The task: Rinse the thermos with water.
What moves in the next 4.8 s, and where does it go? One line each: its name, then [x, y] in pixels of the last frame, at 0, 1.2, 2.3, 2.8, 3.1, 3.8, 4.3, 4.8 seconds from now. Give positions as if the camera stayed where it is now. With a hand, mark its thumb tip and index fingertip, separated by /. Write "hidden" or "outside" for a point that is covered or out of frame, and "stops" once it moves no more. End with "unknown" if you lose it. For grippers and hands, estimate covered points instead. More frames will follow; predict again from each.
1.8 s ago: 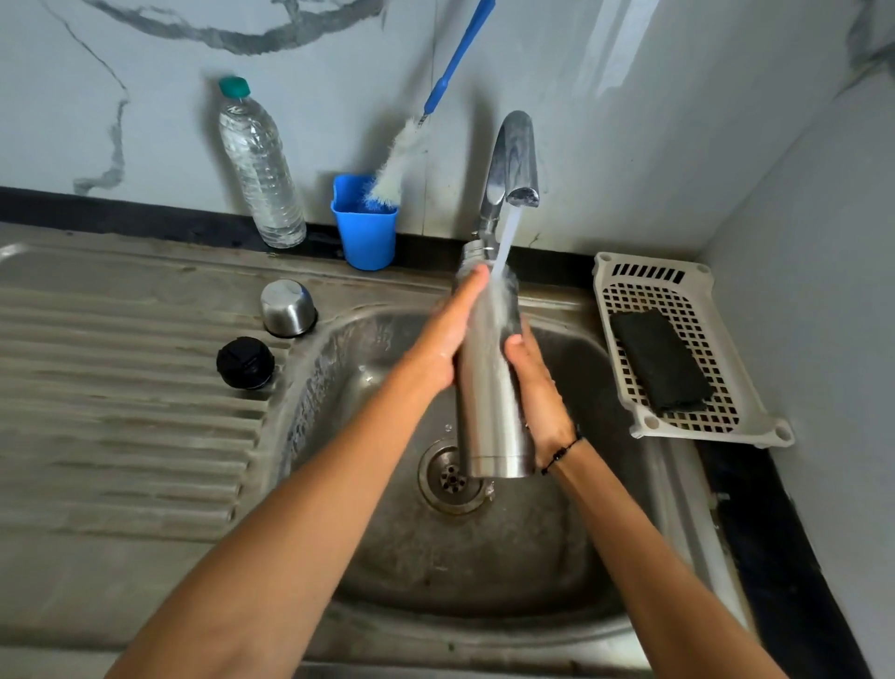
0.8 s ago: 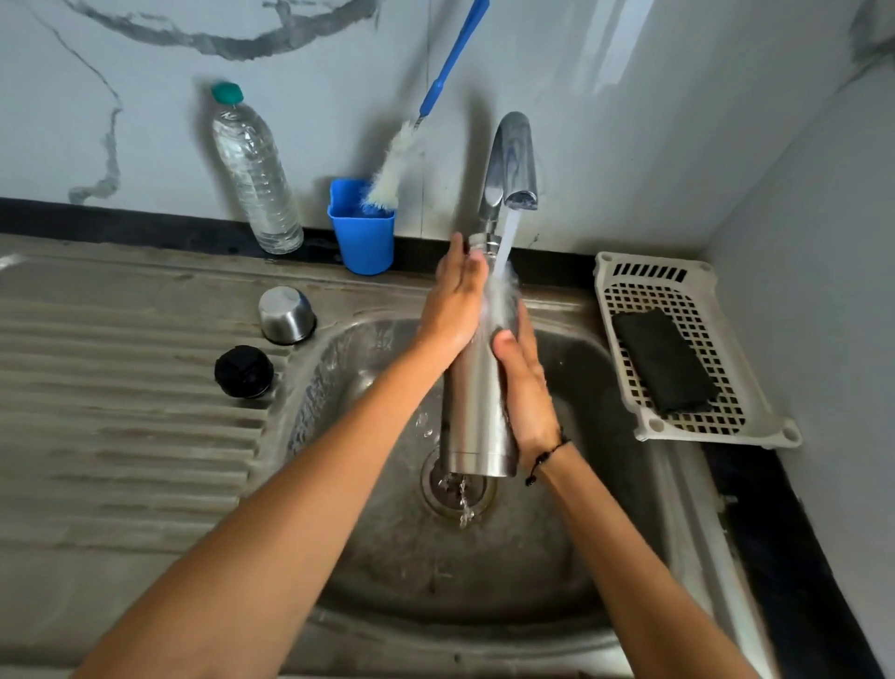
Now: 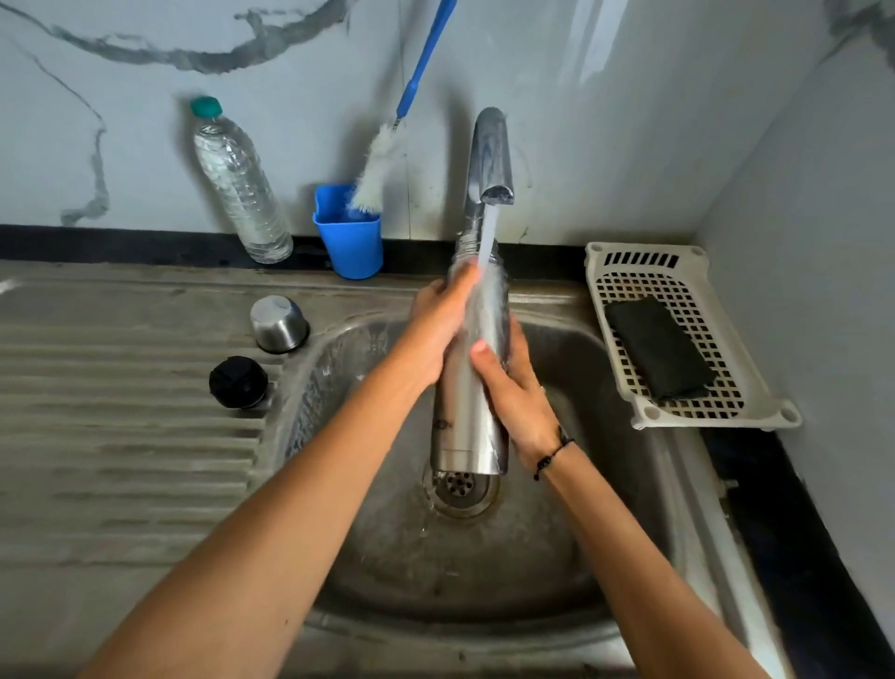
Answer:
stainless steel thermos: [473, 360] [502, 316] [464, 391] [507, 332] [476, 378] [473, 373] [479, 336] [473, 343]
left hand: [484, 258]/[482, 281] [505, 340]/[468, 294] [444, 249]/[432, 234] [510, 325]/[473, 283] [471, 263]/[473, 288] [445, 263]/[434, 248] [469, 340]/[444, 309] [457, 278]/[453, 269]
right hand: [465, 344]/[499, 301] [514, 286]/[498, 282] [487, 340]/[469, 324] [516, 292]/[502, 284] [468, 339]/[489, 310] [482, 324]/[470, 317] [492, 290]/[469, 302] [470, 312]/[508, 266]

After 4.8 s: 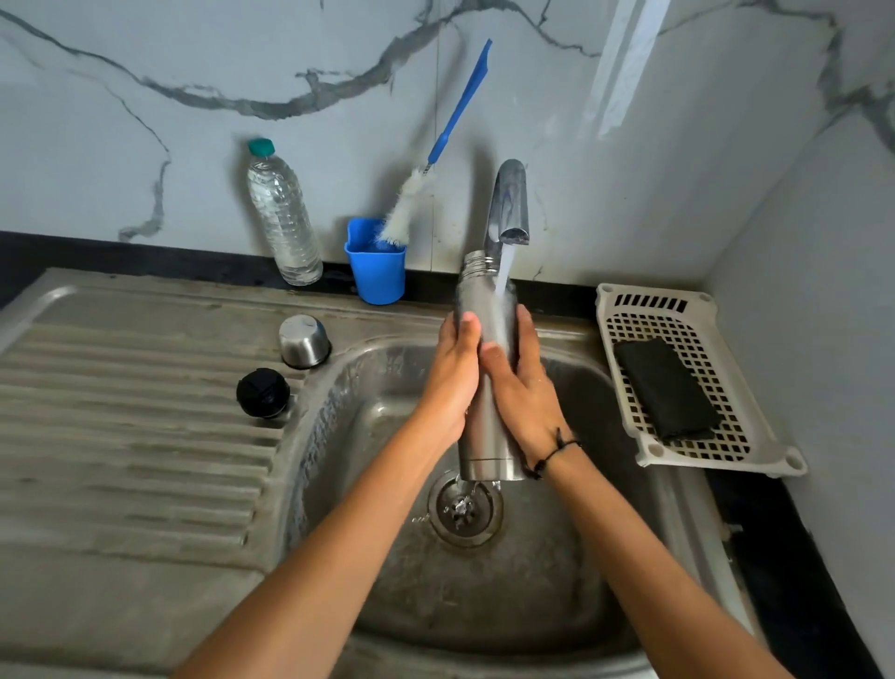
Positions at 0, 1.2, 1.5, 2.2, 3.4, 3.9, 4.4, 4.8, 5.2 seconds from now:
stainless steel thermos: [485, 370] [492, 356] [474, 396] [489, 344] [509, 381] [473, 377] [481, 383] [470, 384] [466, 392]
left hand: [474, 308]/[470, 301] [497, 362]/[483, 342] [475, 304]/[489, 334] [452, 377]/[484, 381] [497, 404]/[474, 344] [504, 397]/[459, 340] [513, 397]/[469, 348] [505, 384]/[460, 341] [482, 362]/[451, 338]
right hand: [484, 340]/[521, 301] [504, 312]/[500, 309] [484, 345]/[482, 332] [510, 310]/[502, 311] unknown

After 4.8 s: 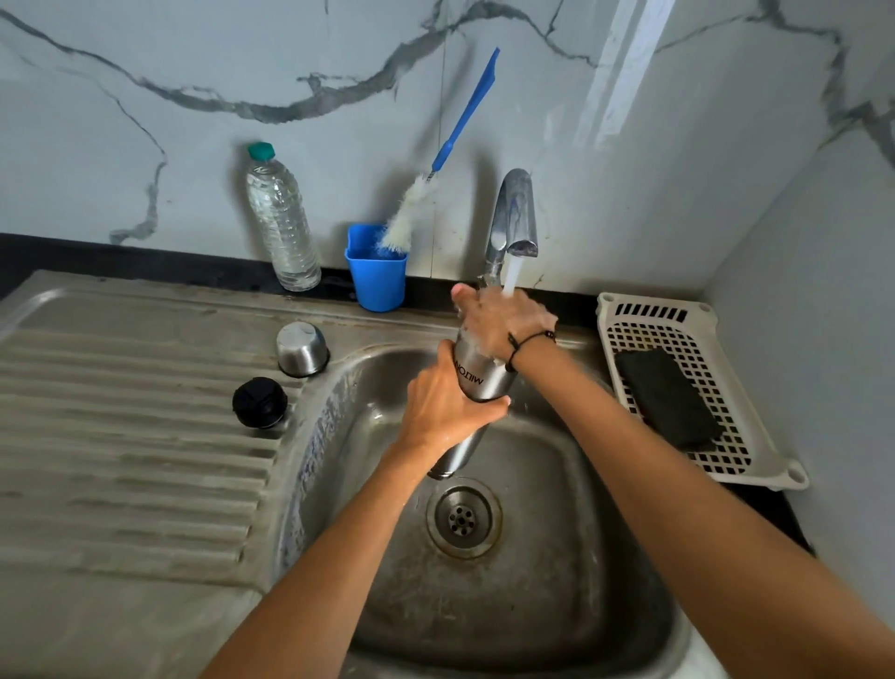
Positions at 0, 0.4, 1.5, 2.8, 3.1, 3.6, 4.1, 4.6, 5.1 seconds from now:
stainless steel thermos: [473, 395] [469, 403] [468, 417] [466, 418] [463, 410] [502, 409] [534, 436] [496, 443] [504, 379]
left hand: [509, 396]/[462, 351] [485, 372]/[453, 347] [507, 398]/[458, 362] [494, 387]/[455, 353] [504, 406]/[461, 362] [529, 448]/[510, 370] [491, 436]/[532, 385] [524, 347]/[505, 337] [503, 325]/[477, 304]
right hand: [463, 303]/[462, 304] [467, 371]/[460, 329] [460, 353]/[470, 323] [470, 359]/[465, 333] [482, 317]/[475, 308] [517, 340]/[499, 390] [550, 403]/[517, 384] [483, 466]/[498, 383] [473, 390]/[519, 342]

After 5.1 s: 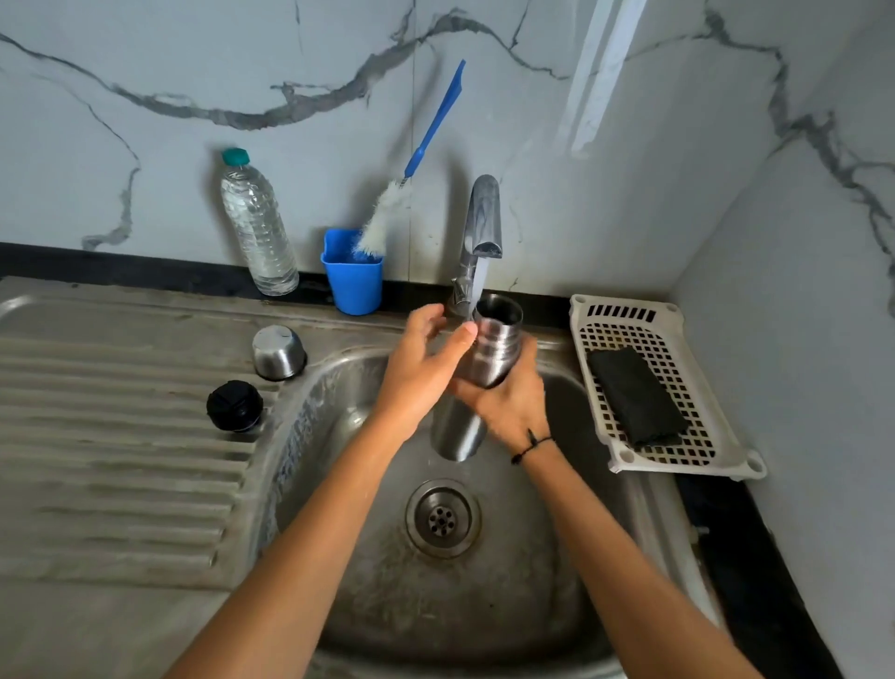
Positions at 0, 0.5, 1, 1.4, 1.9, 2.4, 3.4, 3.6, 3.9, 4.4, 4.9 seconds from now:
stainless steel thermos: [477, 378] [456, 427] [448, 424] [451, 410] [458, 420] [449, 394] [456, 455] [456, 445] [478, 412] [454, 433] [460, 376]
left hand: [473, 325]/[449, 305] [476, 325]/[450, 301] [449, 324]/[454, 317] [437, 329]/[454, 336] [426, 333]/[441, 336] [414, 345]/[437, 352] [459, 393]/[475, 401] [457, 388]/[468, 400] [443, 393]/[454, 403] [446, 383]/[463, 401] [411, 381]/[432, 386]
right hand: [446, 389]/[492, 341] [430, 420]/[473, 383] [422, 425]/[460, 376] [429, 418]/[469, 369] [436, 427]/[475, 382] [428, 410]/[467, 351] [465, 397]/[433, 422] [466, 391]/[430, 422] [466, 388]/[434, 422] [465, 374]/[483, 374] [436, 378]/[481, 322]

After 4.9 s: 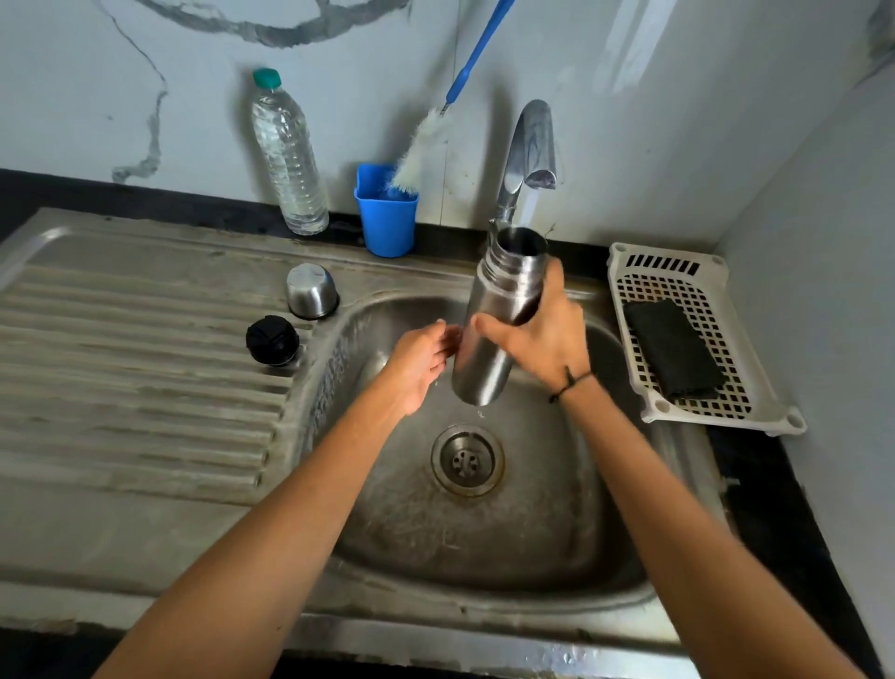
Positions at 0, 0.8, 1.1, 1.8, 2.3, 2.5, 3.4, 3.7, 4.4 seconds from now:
stainless steel thermos: [498, 318] [487, 376] [496, 365] [491, 392] [481, 363] [482, 353] [504, 323] [462, 336] [484, 358]
left hand: [446, 323]/[466, 329] [455, 298]/[473, 301] [464, 301]/[483, 302] [466, 296]/[475, 296] [483, 321]/[468, 336] [486, 303]/[470, 309] [513, 265]/[464, 246] [406, 317]/[398, 309] [444, 388]/[457, 373]
right hand: [474, 319]/[522, 264] [468, 369]/[501, 314] [475, 358]/[508, 305] [476, 383]/[506, 334] [524, 346]/[509, 374] [530, 349]/[500, 378] [533, 340]/[488, 360] [500, 310]/[487, 338] [465, 337]/[508, 295]

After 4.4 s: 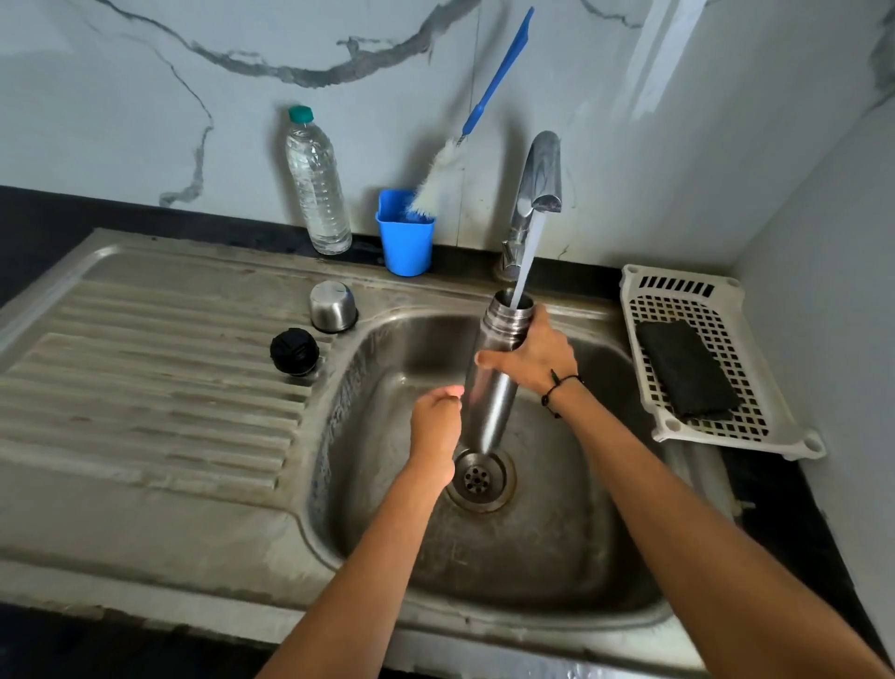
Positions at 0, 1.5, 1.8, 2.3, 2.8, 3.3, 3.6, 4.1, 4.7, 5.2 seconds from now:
stainless steel thermos: [495, 374] [491, 365] [462, 362] [443, 380] [509, 376] [517, 382] [504, 386] [453, 403] [180, 383] [148, 399]
left hand: [456, 402]/[469, 388] [481, 388]/[489, 412] [499, 380]/[474, 358] [483, 403]/[456, 380] [538, 391]/[494, 364] [539, 412]/[498, 377] [524, 438]/[480, 385] [497, 458]/[437, 395] [228, 427]/[165, 376] [189, 437]/[131, 392]
right hand: [476, 352]/[520, 313] [527, 357]/[543, 359] [532, 370]/[507, 384] [524, 409]/[481, 479] [536, 365]/[545, 332] [525, 397]/[537, 358] [517, 465]/[521, 379] [459, 473]/[475, 371] [221, 458]/[202, 340] [186, 461]/[171, 356]

